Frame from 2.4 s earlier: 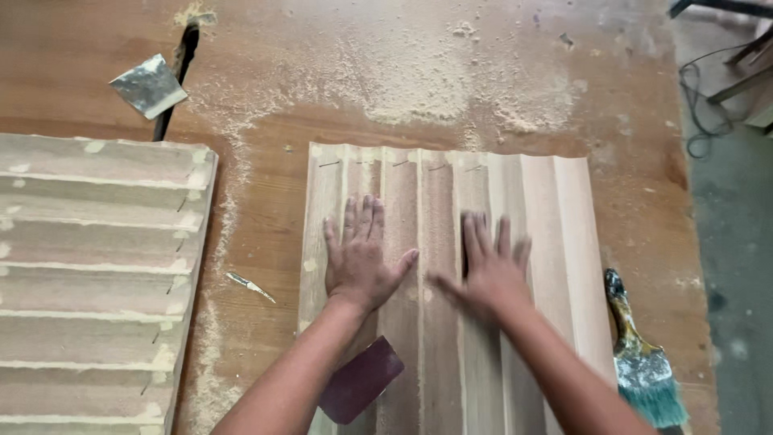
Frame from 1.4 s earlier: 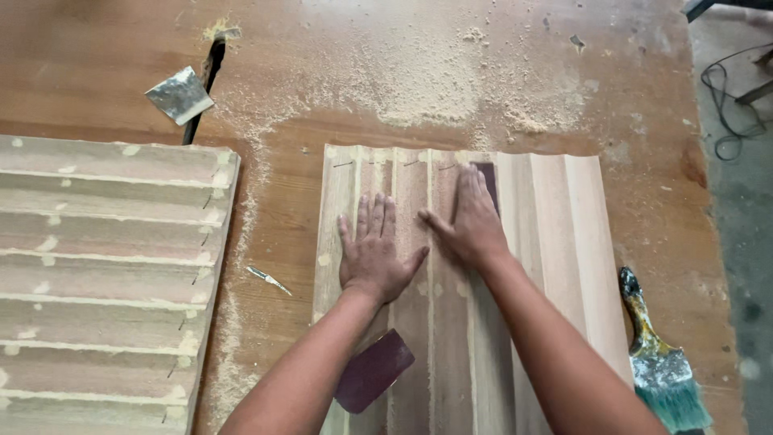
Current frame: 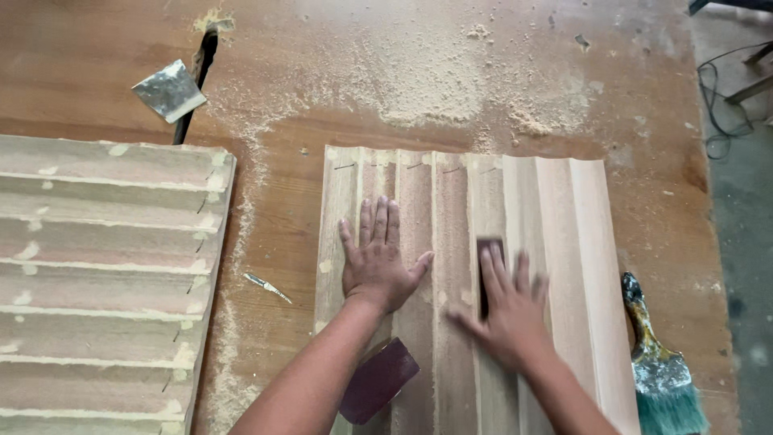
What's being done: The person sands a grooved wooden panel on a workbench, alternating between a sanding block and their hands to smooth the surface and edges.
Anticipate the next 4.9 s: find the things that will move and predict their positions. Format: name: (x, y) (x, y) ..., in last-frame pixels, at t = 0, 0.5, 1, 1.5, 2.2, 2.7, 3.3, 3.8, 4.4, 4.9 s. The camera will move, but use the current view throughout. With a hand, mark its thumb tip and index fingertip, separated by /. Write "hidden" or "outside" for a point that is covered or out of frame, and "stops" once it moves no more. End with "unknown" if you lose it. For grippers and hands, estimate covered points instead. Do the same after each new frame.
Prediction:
narrow folded maroon sandpaper block: (490, 275) (487, 279) (486, 283) (485, 266) (480, 186) (480, 186) (484, 261) (484, 258) (487, 279) (490, 306)
right hand: (447, 312)/(487, 250) (436, 319)/(478, 257) (441, 323)/(480, 258) (440, 302)/(481, 238) (435, 223)/(474, 167) (436, 221)/(474, 167) (441, 312)/(475, 239) (442, 305)/(477, 235) (442, 322)/(479, 245) (443, 353)/(481, 283)

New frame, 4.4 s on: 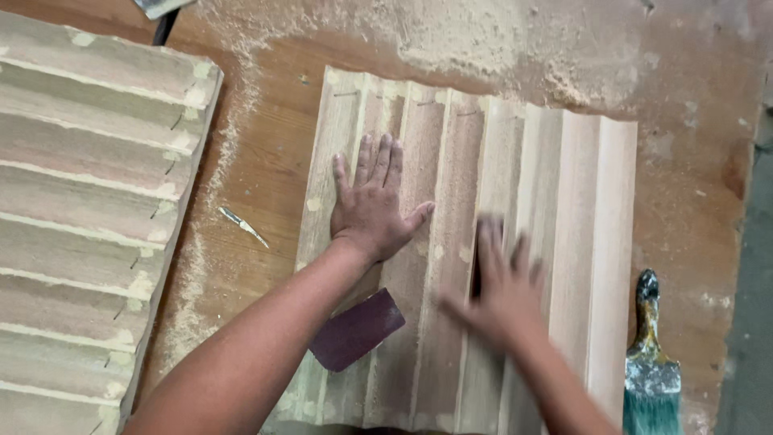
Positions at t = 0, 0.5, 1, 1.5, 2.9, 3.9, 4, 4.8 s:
narrow folded maroon sandpaper block: (487, 255) (484, 285) (484, 294) (486, 260) (489, 258) (489, 257) (495, 198) (494, 203)
right hand: (430, 293)/(485, 217) (425, 325)/(479, 259) (426, 339)/(482, 266) (435, 296)/(485, 233) (439, 304)/(485, 230) (433, 306)/(484, 231) (441, 238)/(487, 169) (439, 252)/(487, 180)

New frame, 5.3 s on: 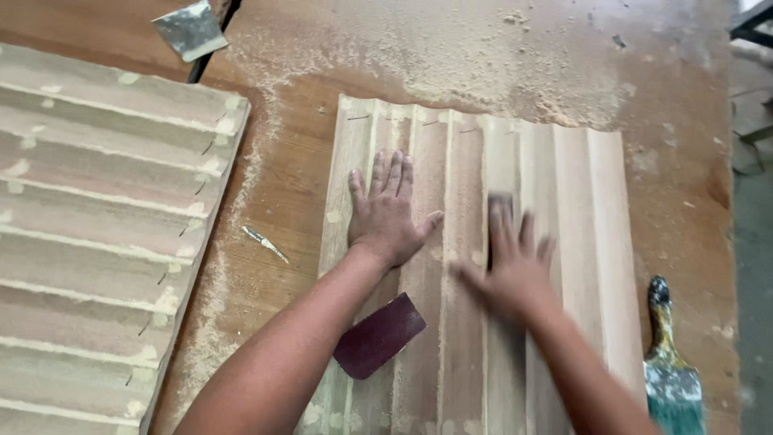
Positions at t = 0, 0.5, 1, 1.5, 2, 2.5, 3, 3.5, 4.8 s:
narrow folded maroon sandpaper block: (499, 230) (471, 429) (511, 312) (460, 335) (464, 416) (467, 362) (462, 350) (477, 412) outside
left hand: (442, 215)/(407, 162) (409, 247)/(389, 193) (580, 394)/(500, 280) (465, 366)/(459, 295) outside/(482, 401) (540, 425)/(479, 346) (535, 420)/(475, 337) outside/(495, 403) outside
right hand: (446, 263)/(490, 208) outside/(472, 409) (513, 331)/(512, 293) (528, 215)/(547, 184) (533, 214)/(545, 188) (543, 220)/(551, 191) (518, 255)/(553, 212) (517, 255)/(552, 211) (513, 252)/(546, 210)

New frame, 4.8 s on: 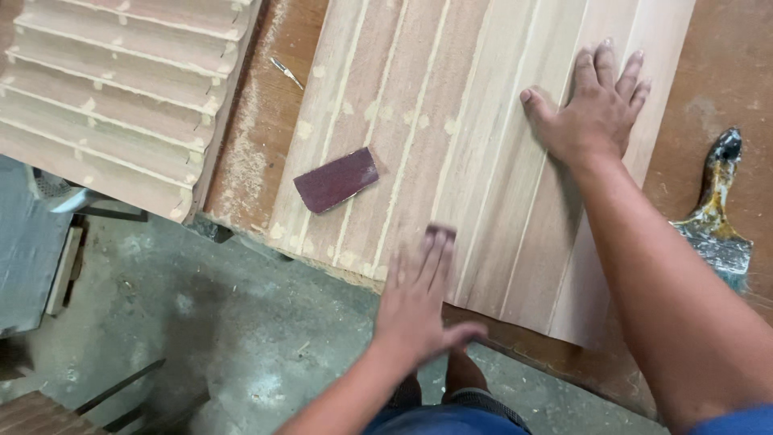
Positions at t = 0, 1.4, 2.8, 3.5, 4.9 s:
narrow folded maroon sandpaper block: (434, 251) (445, 260) (488, 134) (483, 126) outside
left hand: (494, 332)/(449, 243) (503, 354)/(458, 254) (563, 185)/(508, 116) (533, 163)/(506, 119) (599, 22)/outside

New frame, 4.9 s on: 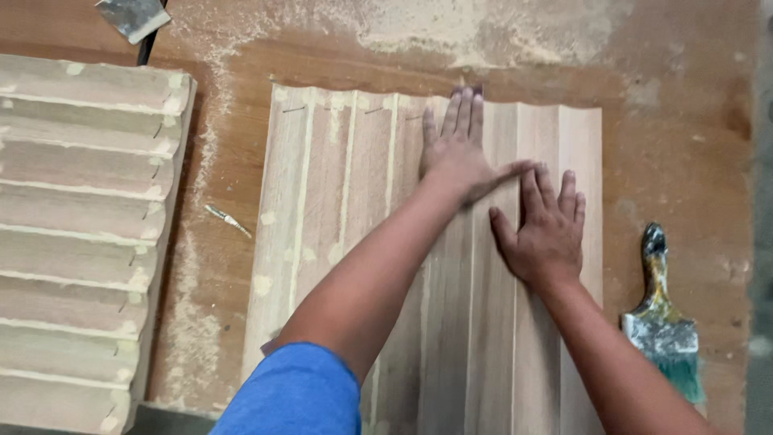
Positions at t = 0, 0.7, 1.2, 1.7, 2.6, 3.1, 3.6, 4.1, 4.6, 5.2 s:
narrow folded maroon sandpaper block: (466, 109) (452, 197) (450, 223) (453, 226) (447, 236) (442, 300) (444, 300) (451, 194) (450, 199) (445, 232)
left hand: (535, 165)/(479, 99) (522, 271)/(470, 190) (526, 290)/(466, 208) (532, 299)/(468, 217) (523, 310)/(466, 226) (436, 208)/(385, 152) (406, 101)/(370, 71) (408, 120)/(384, 93) (412, 125)/(387, 112) (413, 117)/(390, 109)
right hand: (491, 212)/(527, 169) (489, 213)/(523, 169) (488, 210)/(521, 170) (488, 212)/(522, 170) (487, 211)/(517, 171) (492, 238)/(521, 190) (373, 338)/(427, 283) (389, 205)/(436, 175) (390, 212)/(440, 179) (390, 249)/(436, 210)

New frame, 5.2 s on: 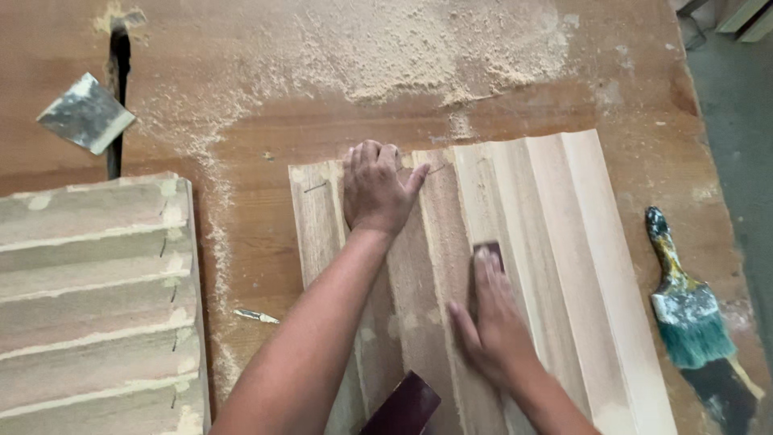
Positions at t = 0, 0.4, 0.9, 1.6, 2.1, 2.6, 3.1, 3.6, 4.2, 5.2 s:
narrow folded maroon sandpaper block: (492, 269) (495, 275) (479, 202) (471, 181) (479, 223) (489, 266) (492, 295) (503, 340) (467, 161) (495, 270)
right hand: (449, 303)/(479, 252) (451, 319)/(480, 264) (457, 217)/(473, 174) (435, 220)/(466, 160) (445, 279)/(469, 197) (451, 331)/(482, 242) (460, 359)/(485, 264) (474, 408)/(496, 313) (426, 190)/(454, 136) (443, 311)/(476, 255)

